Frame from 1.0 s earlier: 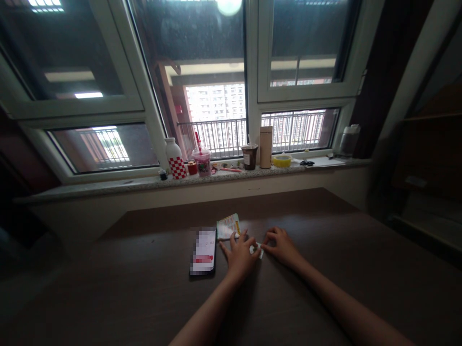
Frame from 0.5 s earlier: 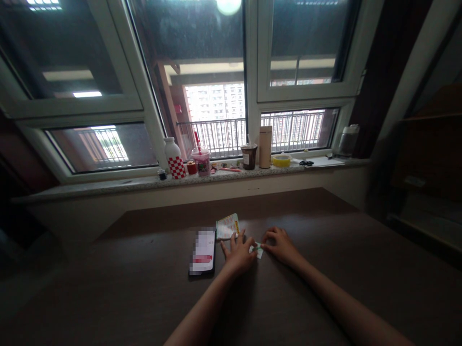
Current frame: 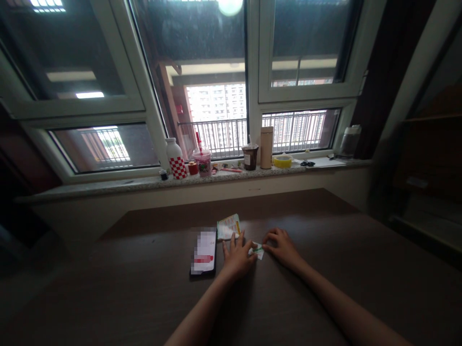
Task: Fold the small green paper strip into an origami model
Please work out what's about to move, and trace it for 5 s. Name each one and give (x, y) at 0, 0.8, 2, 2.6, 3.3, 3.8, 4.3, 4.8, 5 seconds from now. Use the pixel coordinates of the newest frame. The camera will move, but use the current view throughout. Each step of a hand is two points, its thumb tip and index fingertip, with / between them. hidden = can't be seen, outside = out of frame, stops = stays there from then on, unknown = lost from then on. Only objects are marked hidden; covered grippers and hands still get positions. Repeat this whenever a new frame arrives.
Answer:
left hand: (256, 256)/(256, 248) (258, 254)/(254, 247) (257, 252)/(257, 247) (255, 247)/(256, 246) (254, 249)/(252, 249) (254, 249)/(254, 248) (259, 252)/(257, 245) (260, 253)/(256, 245) (262, 257)/(258, 246)

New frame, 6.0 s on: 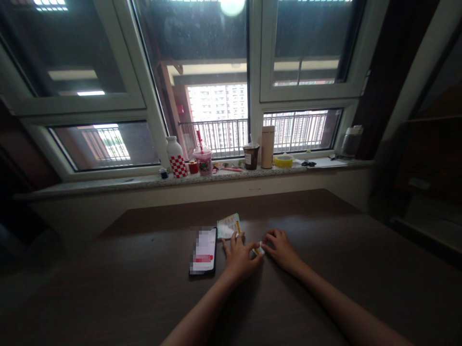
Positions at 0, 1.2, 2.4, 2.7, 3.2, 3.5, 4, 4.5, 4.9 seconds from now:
right hand: (262, 245)/(262, 244) (263, 244)/(264, 245) (264, 245)/(263, 243) (269, 240)/(266, 239) (266, 243)/(264, 241) (266, 242)/(264, 242) (264, 245)/(263, 246) (263, 251)/(263, 245) (264, 255)/(263, 245)

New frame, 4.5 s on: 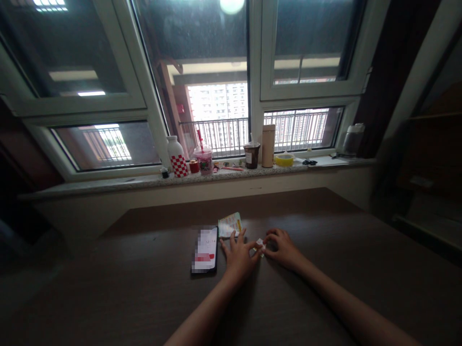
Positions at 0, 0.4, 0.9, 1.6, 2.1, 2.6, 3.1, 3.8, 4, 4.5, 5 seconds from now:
right hand: (264, 249)/(264, 244) (265, 253)/(264, 244) (265, 247)/(265, 244) (265, 256)/(265, 244) (266, 244)/(265, 243) (265, 252)/(265, 243) (265, 249)/(265, 243) (267, 240)/(266, 240) (267, 240)/(266, 240) (265, 245)/(264, 246) (264, 248)/(260, 247)

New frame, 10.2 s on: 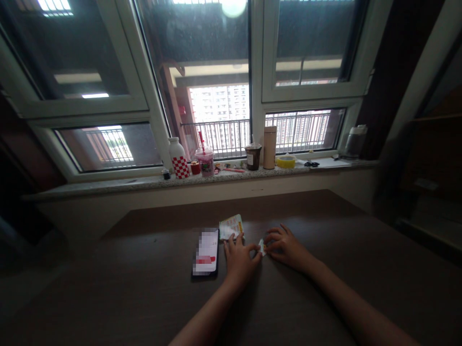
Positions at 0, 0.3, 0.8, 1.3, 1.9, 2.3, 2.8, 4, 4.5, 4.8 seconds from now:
right hand: (270, 254)/(265, 254) (270, 254)/(265, 254) (270, 255)/(265, 254) (268, 256)/(263, 255) (265, 246)/(265, 245) (266, 250)/(267, 246) (265, 249)/(267, 245) (264, 246)/(264, 242) stops

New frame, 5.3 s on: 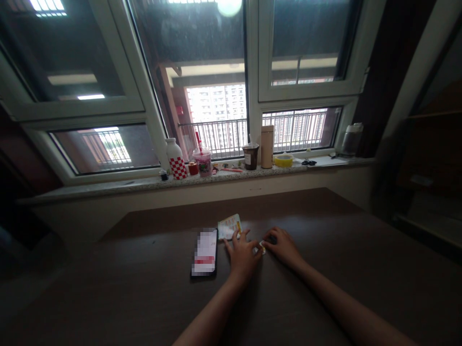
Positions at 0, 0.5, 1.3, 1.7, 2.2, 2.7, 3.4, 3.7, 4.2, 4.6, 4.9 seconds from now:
right hand: (263, 243)/(265, 240) (270, 249)/(267, 249) (269, 241)/(265, 237) (266, 242)/(266, 240) (266, 241)/(267, 239) (268, 236)/(266, 237) (270, 241)/(265, 238) (269, 241)/(266, 240) (265, 245)/(268, 243) (265, 251)/(267, 243) (266, 253)/(268, 243)

